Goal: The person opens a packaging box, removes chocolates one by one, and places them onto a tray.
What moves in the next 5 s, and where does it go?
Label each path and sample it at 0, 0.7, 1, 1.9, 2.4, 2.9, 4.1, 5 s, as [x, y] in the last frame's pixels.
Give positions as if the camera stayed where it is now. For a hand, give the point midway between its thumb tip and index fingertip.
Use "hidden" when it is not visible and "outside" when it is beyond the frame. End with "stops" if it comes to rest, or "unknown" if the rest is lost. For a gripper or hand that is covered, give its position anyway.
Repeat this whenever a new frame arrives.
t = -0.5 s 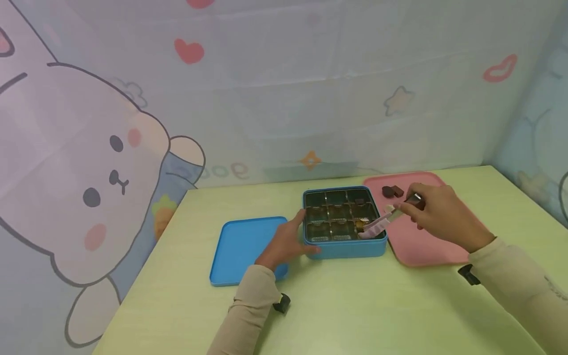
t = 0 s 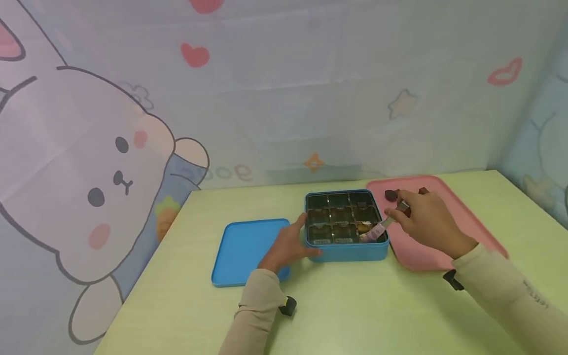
tongs with pink tips: [387, 222] [436, 211] [430, 221] [445, 207] [431, 200] [411, 203] [379, 202] [462, 216]
white oval chocolate: [365, 237] [404, 225] [404, 237] [408, 238] stops
white oval chocolate: [364, 228] [364, 228] [364, 228] [364, 228] [364, 228] [364, 228] [365, 224] [430, 235]
right hand: [385, 212] [438, 202] [429, 209] [447, 199] [435, 195] [413, 196] [377, 192] [462, 204]

